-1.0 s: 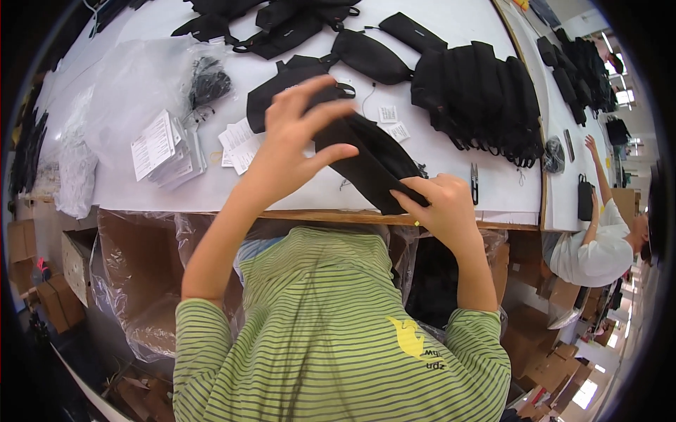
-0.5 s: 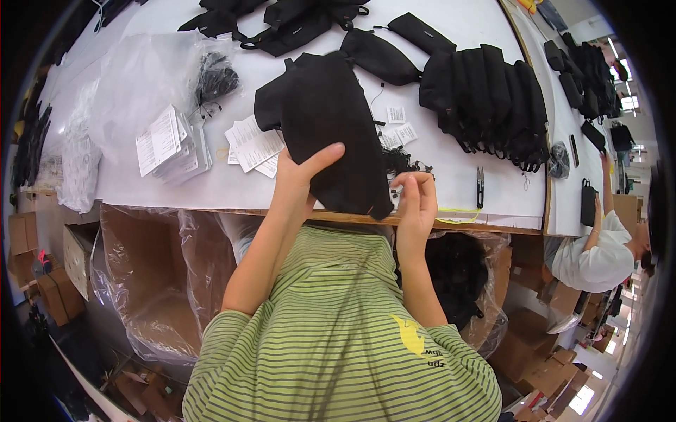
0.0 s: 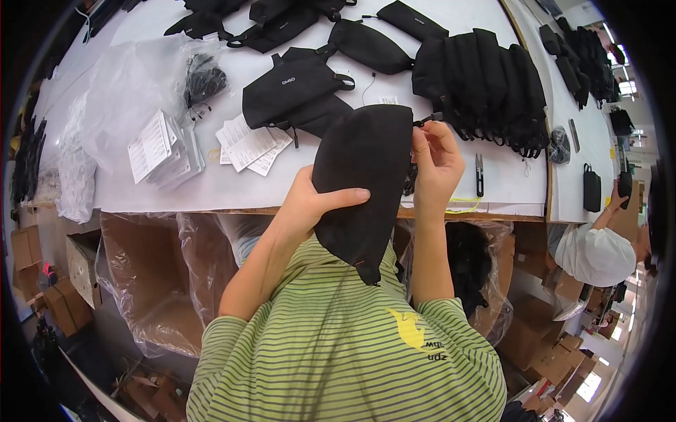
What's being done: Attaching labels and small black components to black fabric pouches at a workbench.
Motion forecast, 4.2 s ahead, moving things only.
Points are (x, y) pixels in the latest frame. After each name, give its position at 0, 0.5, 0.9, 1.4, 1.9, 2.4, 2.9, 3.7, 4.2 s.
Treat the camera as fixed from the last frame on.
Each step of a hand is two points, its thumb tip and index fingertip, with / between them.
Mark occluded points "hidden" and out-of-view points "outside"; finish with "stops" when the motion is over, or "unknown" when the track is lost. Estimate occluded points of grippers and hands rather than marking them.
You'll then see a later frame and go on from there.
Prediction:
black fabric pouch: (361, 185) (335, 162) (333, 160) (339, 167) (320, 150) (334, 173) (306, 176) (314, 201) (420, 124)
left hand: (366, 192)/(363, 173) (332, 154)/(338, 140) (325, 148)/(333, 137) (335, 153)/(338, 135) (313, 139)/(319, 135) (335, 189)/(328, 163) (310, 188)/(299, 168) (286, 192)/(284, 172) (265, 174)/(278, 163)
right hand: (410, 130)/(415, 125) (369, 181)/(382, 175) (359, 205)/(372, 200) (366, 190)/(380, 184) (349, 220)/(358, 210) (338, 187)/(329, 139) (335, 150)/(348, 106) (355, 189)/(349, 158) (484, 134)/(479, 134)

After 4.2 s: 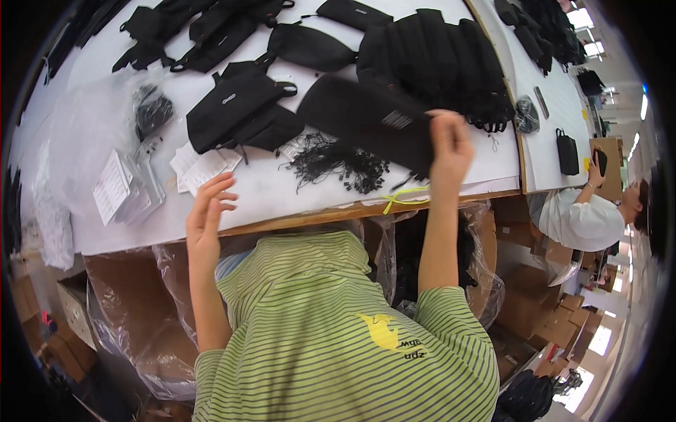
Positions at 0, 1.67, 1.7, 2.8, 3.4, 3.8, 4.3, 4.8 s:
black fabric pouch: (368, 121) (499, 62) stops
black and white hang tag: hidden (153, 176) (153, 177) (239, 193) (264, 206) (263, 212) (267, 222) (304, 196)
black tag string: hidden (340, 88) (341, 89) (382, 110) (280, 177) (262, 188) (270, 188) (330, 174)
left hand: (218, 198)/(231, 185) (172, 189)/(163, 180) (169, 191)/(162, 182) (233, 208)/(225, 178) (247, 213)/(253, 202) (258, 212)/(246, 187) (257, 211)/(255, 190) (280, 109)/(280, 98)
right hand: (439, 122)/(434, 123) (343, 95)/(347, 94) (349, 94)/(352, 94) (383, 111)/(388, 110) (280, 183)/(284, 178) (264, 197)/(269, 189) (268, 193)/(275, 191) (333, 173)/(327, 178)

